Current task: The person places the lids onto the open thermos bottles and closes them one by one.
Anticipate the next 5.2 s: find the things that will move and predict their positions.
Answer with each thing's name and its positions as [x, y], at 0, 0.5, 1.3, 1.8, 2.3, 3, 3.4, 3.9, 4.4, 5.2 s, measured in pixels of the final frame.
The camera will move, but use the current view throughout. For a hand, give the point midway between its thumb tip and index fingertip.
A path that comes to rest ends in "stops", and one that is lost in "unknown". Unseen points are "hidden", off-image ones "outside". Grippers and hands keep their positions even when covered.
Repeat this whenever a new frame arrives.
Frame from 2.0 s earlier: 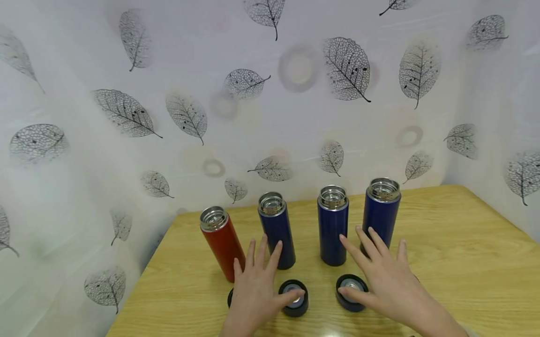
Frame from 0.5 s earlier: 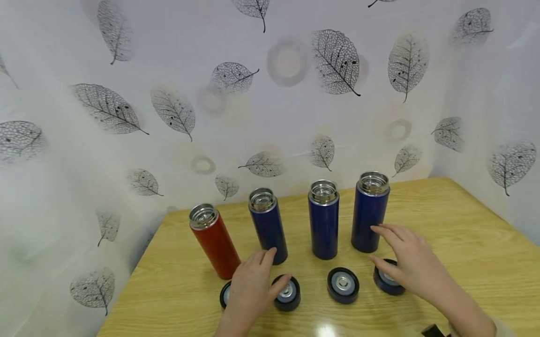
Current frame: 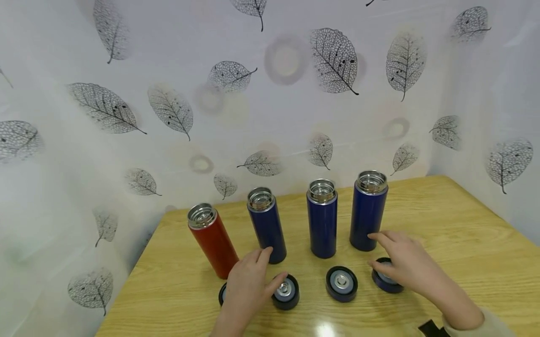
left hand: [279, 262] [283, 261] [302, 251] [330, 237] [354, 230] [371, 212] [374, 205] [365, 208] [366, 214] [368, 217]
right hand: [368, 252] [369, 267] [373, 277] [377, 280] stops

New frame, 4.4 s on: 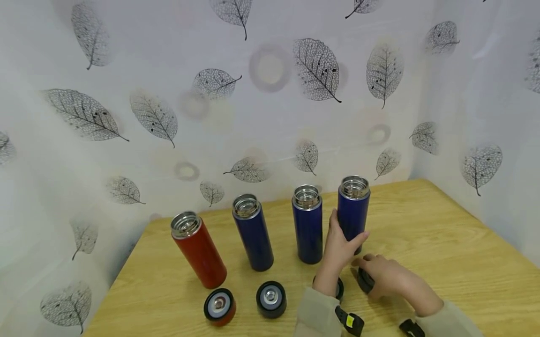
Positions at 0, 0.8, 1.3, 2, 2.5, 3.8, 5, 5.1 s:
blue thermos bottle: [353, 213] [354, 216] [355, 216] [355, 217] [355, 218] [360, 227] [363, 239] [363, 239]
blue thermos lid: [367, 279] [367, 281] [368, 282] [376, 268] [386, 254] [401, 203] [385, 196] [383, 196]
left hand: [350, 218] [352, 220] [352, 220] [350, 218] [351, 218] [356, 226] [361, 237] [362, 238]
right hand: [361, 284] [361, 285] [363, 286] [369, 271] [374, 253] [393, 197] [388, 195] [387, 196]

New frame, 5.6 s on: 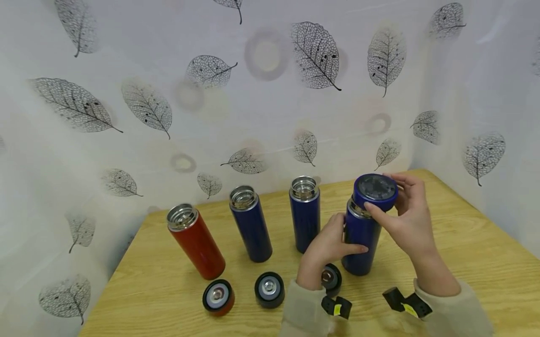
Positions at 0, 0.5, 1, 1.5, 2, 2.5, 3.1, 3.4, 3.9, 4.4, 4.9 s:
right hand: [380, 191] [375, 192] [376, 193] [375, 192] [376, 193] [371, 194] [371, 197] [381, 189] [390, 186] [373, 189] [364, 194]

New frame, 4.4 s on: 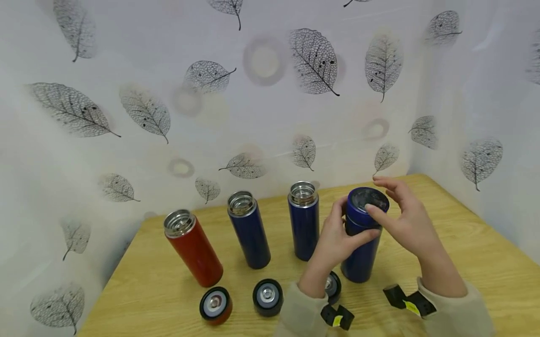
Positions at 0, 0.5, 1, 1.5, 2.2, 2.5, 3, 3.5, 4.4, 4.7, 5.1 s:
right hand: [372, 194] [363, 199] [362, 199] [356, 200] [359, 199] [355, 198] [354, 199] [353, 197] [359, 198] [359, 196] [364, 191]

